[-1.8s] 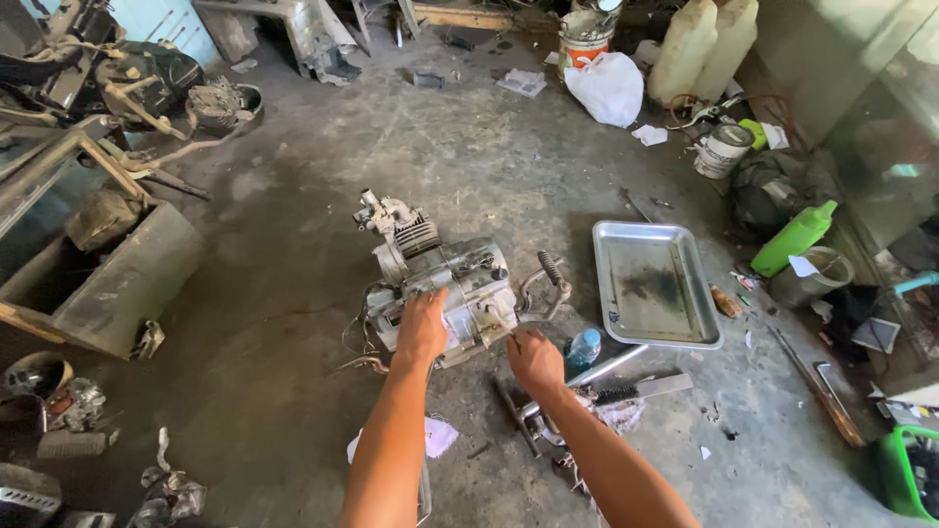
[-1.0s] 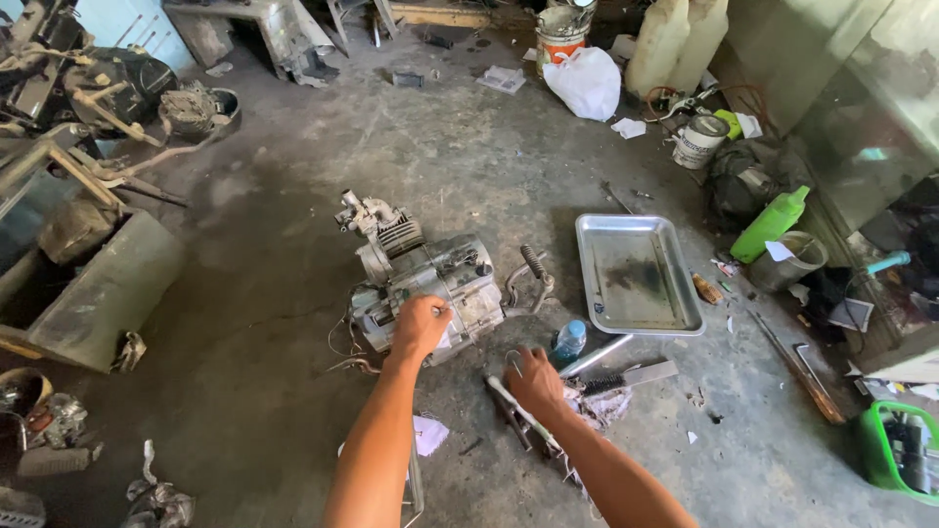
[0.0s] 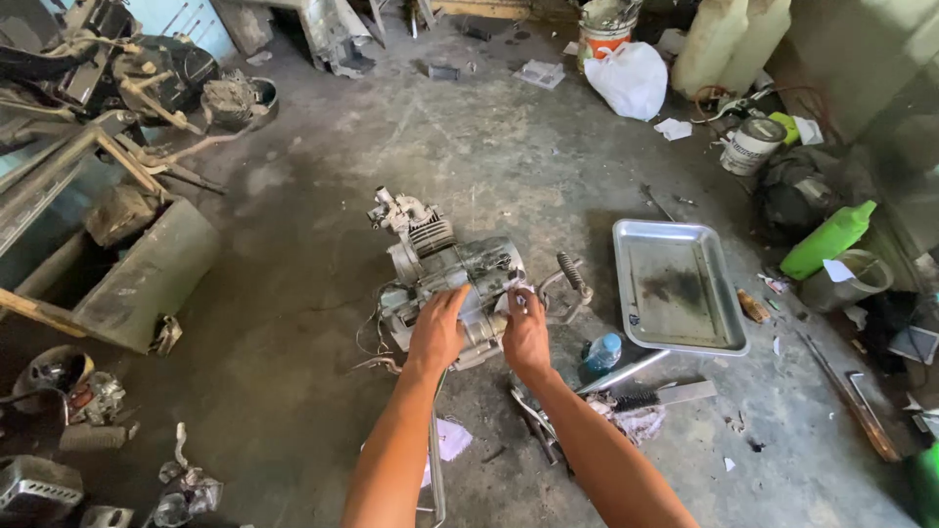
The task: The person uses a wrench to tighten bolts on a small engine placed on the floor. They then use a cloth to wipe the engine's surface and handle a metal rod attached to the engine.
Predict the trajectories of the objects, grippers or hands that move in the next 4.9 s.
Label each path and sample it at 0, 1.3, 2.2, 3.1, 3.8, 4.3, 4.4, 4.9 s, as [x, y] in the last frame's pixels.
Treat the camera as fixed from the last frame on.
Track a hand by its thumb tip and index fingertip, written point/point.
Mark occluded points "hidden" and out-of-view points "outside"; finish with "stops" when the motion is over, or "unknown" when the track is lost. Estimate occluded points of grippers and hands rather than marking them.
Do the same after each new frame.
small metal socket wrench: [519, 299] [511, 279] [529, 301] [494, 290] [515, 284] [513, 286] [515, 288] [505, 301]
left hand: [456, 321]/[467, 284] [455, 321]/[466, 295] [455, 329]/[466, 295] [467, 337]/[465, 289] [487, 340]/[466, 277] [466, 341]/[462, 280] stops
right hand: [507, 317]/[507, 290] [511, 302]/[498, 300] [510, 315]/[514, 305] [498, 305]/[491, 302] [504, 304]/[503, 296] [503, 307]/[501, 300] [503, 313]/[501, 305] [491, 338]/[490, 310]

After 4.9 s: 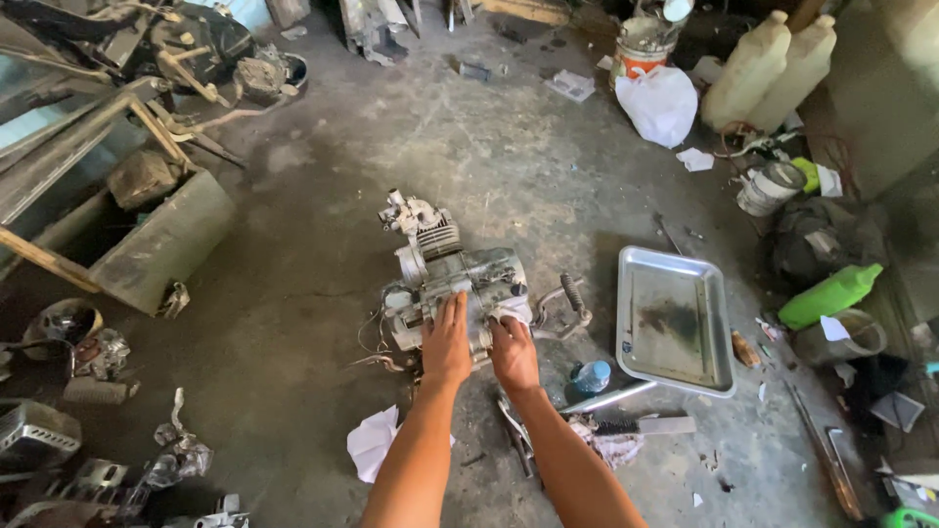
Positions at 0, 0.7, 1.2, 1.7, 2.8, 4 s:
small metal socket wrench: [506, 312] [502, 335] [499, 328] [504, 329] [511, 339] [511, 341]
right hand: [489, 346]/[490, 320] [500, 338]/[500, 332] [494, 335]/[496, 333] [498, 335]/[497, 328] [510, 345]/[507, 338] [511, 350]/[514, 351]

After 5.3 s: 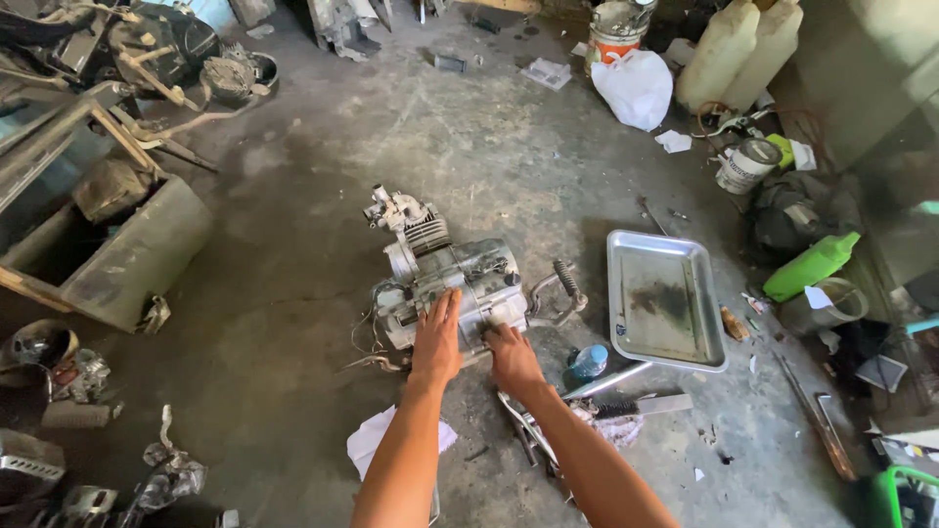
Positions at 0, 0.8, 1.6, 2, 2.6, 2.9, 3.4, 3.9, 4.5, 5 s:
small metal socket wrench: [496, 329] [489, 334] [490, 347] [477, 351] [497, 354] [499, 349] [520, 337] [524, 335] [510, 343] [519, 341]
right hand: [493, 352]/[483, 338] [484, 352]/[481, 337] [487, 359]/[482, 353] [478, 367]/[473, 348] [495, 354]/[501, 353] [506, 355]/[509, 351] [514, 337]/[524, 336] [519, 338]/[529, 335] [505, 348]/[507, 338] [518, 351]/[509, 341]

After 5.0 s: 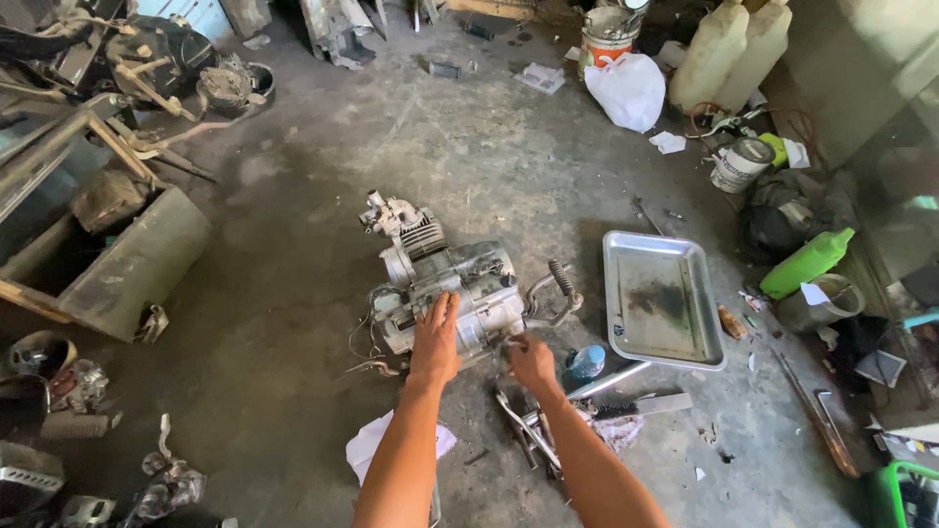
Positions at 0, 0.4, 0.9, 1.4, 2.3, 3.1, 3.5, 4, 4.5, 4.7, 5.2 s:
small metal socket wrench: [515, 342] [498, 351] [517, 329] [512, 329] [508, 331] [510, 332] [502, 342] [512, 340] [485, 362] stops
right hand: [514, 352]/[505, 342] [493, 356]/[490, 345] [511, 338]/[512, 319] [506, 344]/[503, 334] [500, 345]/[502, 329] [503, 342]/[503, 331] [496, 352]/[502, 347] [511, 338]/[518, 336] [480, 359]/[487, 360] stops

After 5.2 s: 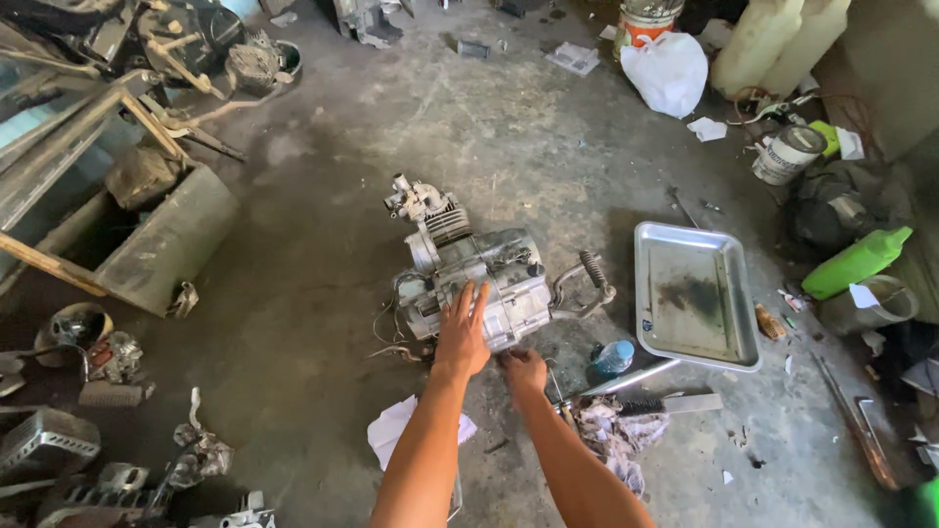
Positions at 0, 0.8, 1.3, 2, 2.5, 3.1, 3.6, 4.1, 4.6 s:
small metal socket wrench: [509, 355] [502, 361] [527, 346] [537, 348] [530, 320] [524, 304] [603, 284] [590, 276] [593, 277]
left hand: [478, 337]/[483, 284] [474, 341]/[483, 286] [479, 344]/[485, 289] [480, 348]/[484, 290] [480, 347]/[488, 295] [501, 330]/[513, 295] [475, 344]/[469, 332] [465, 354]/[459, 338] [461, 354]/[451, 340]
right hand: [505, 356]/[510, 351] [509, 348]/[503, 349] [524, 349]/[527, 341] [536, 348]/[538, 341] [522, 319]/[524, 310] [523, 308]/[516, 301] [585, 283]/[603, 283] [567, 285]/[579, 285] [572, 279]/[576, 291]

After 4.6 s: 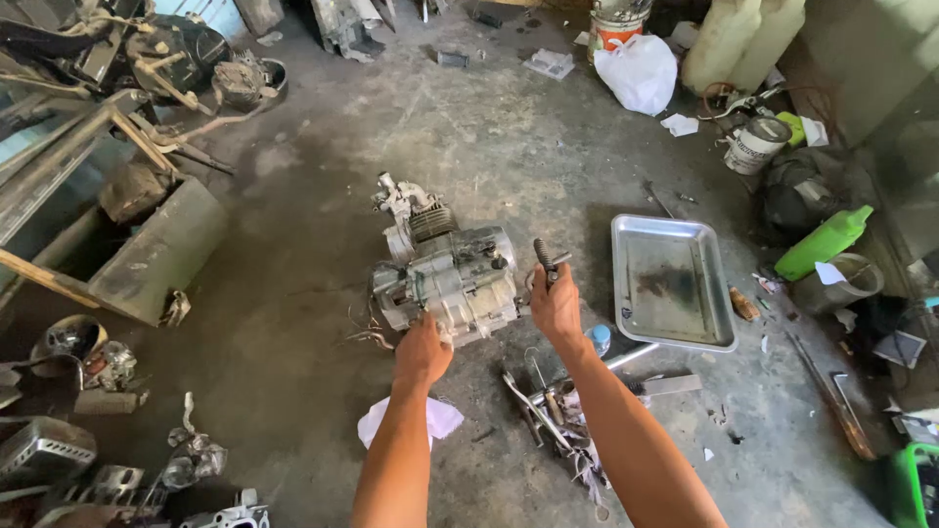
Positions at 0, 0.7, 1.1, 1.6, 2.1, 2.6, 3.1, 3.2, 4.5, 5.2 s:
small metal socket wrench: [558, 263] [563, 265] [564, 264] [563, 265] [576, 282] [584, 283] [567, 269] [559, 258] [549, 259] [549, 263]
small crumpled white rag: hidden [408, 380] [407, 390] [410, 389] [395, 369] [395, 362] [379, 363] [376, 361] [391, 392] [402, 335]
left hand: [440, 345]/[430, 331] [411, 386]/[393, 377] [414, 408]/[393, 403] [416, 410]/[397, 403] [394, 385]/[379, 376] [394, 377]/[381, 368] [376, 379]/[360, 371] [376, 380]/[362, 372] [398, 409]/[373, 401] [392, 342]/[389, 331]
right hand: [538, 265]/[543, 277] [545, 268]/[549, 279] [547, 269]/[551, 275] [548, 269]/[553, 276] [560, 273]/[562, 289] [575, 270]/[575, 285] [549, 259]/[566, 267] [543, 257]/[551, 270] [518, 269]/[529, 272] [519, 271]/[528, 281]

